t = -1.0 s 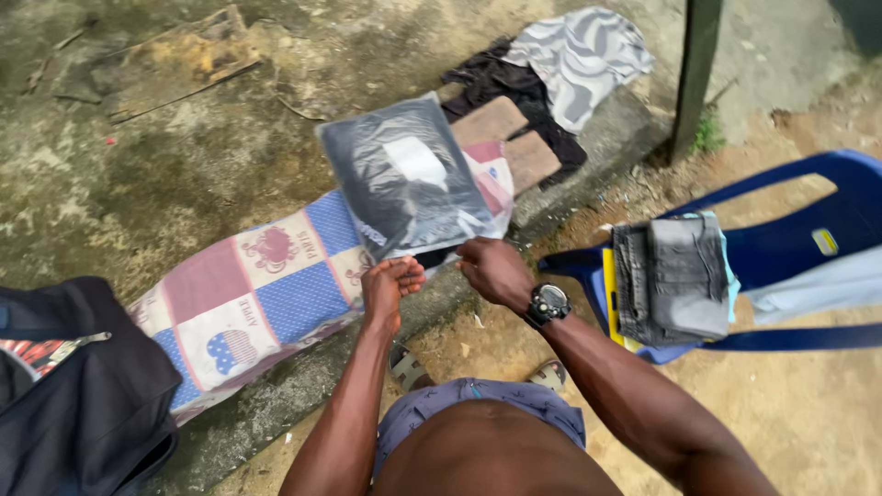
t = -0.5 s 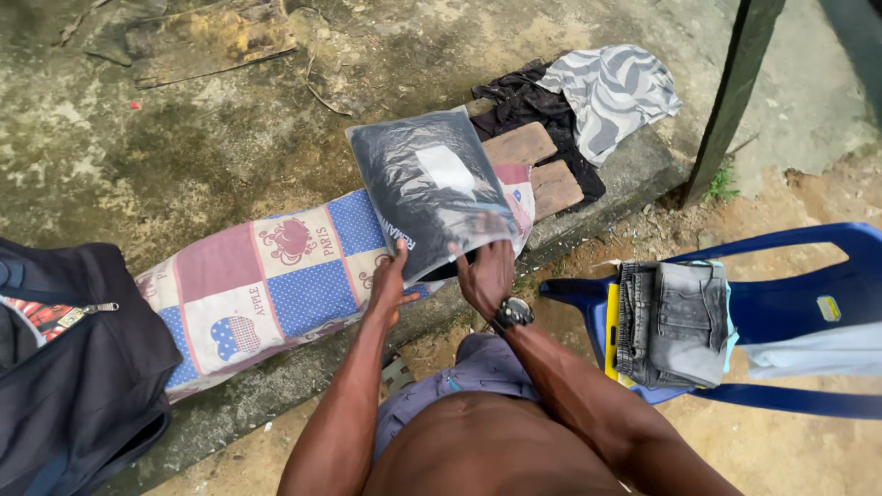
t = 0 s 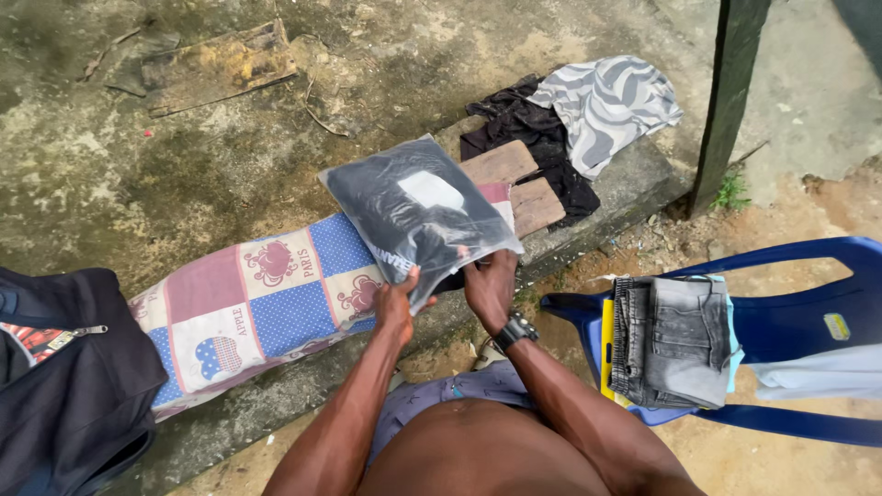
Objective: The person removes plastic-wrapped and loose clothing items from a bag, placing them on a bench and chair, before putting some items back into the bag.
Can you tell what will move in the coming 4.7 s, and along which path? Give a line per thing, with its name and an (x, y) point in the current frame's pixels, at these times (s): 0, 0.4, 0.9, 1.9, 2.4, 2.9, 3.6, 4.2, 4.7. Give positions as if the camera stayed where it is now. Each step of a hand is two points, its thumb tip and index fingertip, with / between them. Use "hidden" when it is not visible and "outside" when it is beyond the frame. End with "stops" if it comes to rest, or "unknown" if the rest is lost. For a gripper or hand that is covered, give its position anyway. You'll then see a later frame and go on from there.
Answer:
clear plastic garment bag: (418, 214) (426, 220) (425, 219) (406, 202) (423, 247) (451, 263) (488, 281) (559, 225) (500, 229)
folded black garment with white tags: (416, 214) (424, 222) (425, 221) (404, 201) (419, 248) (442, 264) (486, 281) (569, 228) (505, 233)
left hand: (415, 268)/(423, 277) (452, 305)/(456, 312) (464, 324)/(469, 330) (408, 246)/(429, 264) (341, 236)/(360, 236) (349, 234)/(353, 254) (392, 208)/(390, 223) (387, 205)/(410, 235) (370, 209)/(376, 223)
right hand: (461, 248)/(487, 248) (484, 258)/(492, 274) (488, 254)/(468, 264) (457, 243)/(450, 244) (472, 279)/(459, 273) (521, 294)/(514, 287) (570, 294)/(565, 280) (664, 251)/(634, 247) (584, 258)/(575, 255)

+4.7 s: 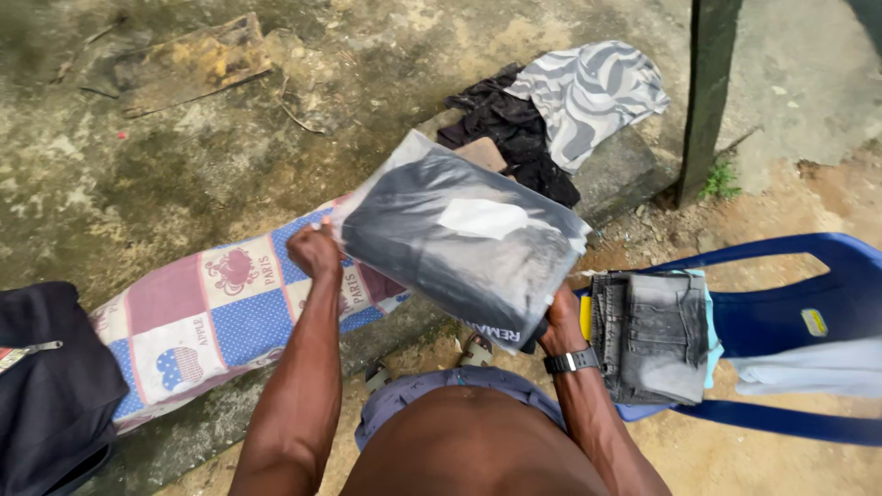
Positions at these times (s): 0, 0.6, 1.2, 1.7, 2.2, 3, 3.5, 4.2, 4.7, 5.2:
clear plastic garment bag: (462, 237) (460, 250) (432, 250) (377, 236) (419, 206) (500, 182) stops
folded black garment with white tags: (462, 244) (472, 255) (462, 255) (536, 253) (723, 186) (428, 222) stops
small crumpled black plastic bag: hidden hidden (539, 263) (594, 262) (787, 240) (476, 277) (440, 289) (518, 331) (665, 338) (709, 320)
left hand: (324, 220)/(330, 235) (376, 192)/(390, 198) (340, 176)/(340, 185) (287, 204)/(279, 210) (323, 217)/(325, 226) (373, 281)/(376, 273) (418, 303)/(422, 294) (512, 338)/(516, 342) (619, 324)/(618, 322) (649, 339)/(645, 338)
right hand: (544, 269)/(536, 265) (554, 278)/(545, 250) (538, 246)/(552, 226) (635, 258)/(643, 246) (849, 236)/(862, 205) (503, 279)/(493, 282) (437, 308)/(446, 295) (520, 343)/(528, 329) (667, 353)/(666, 353) (700, 333)/(715, 331)

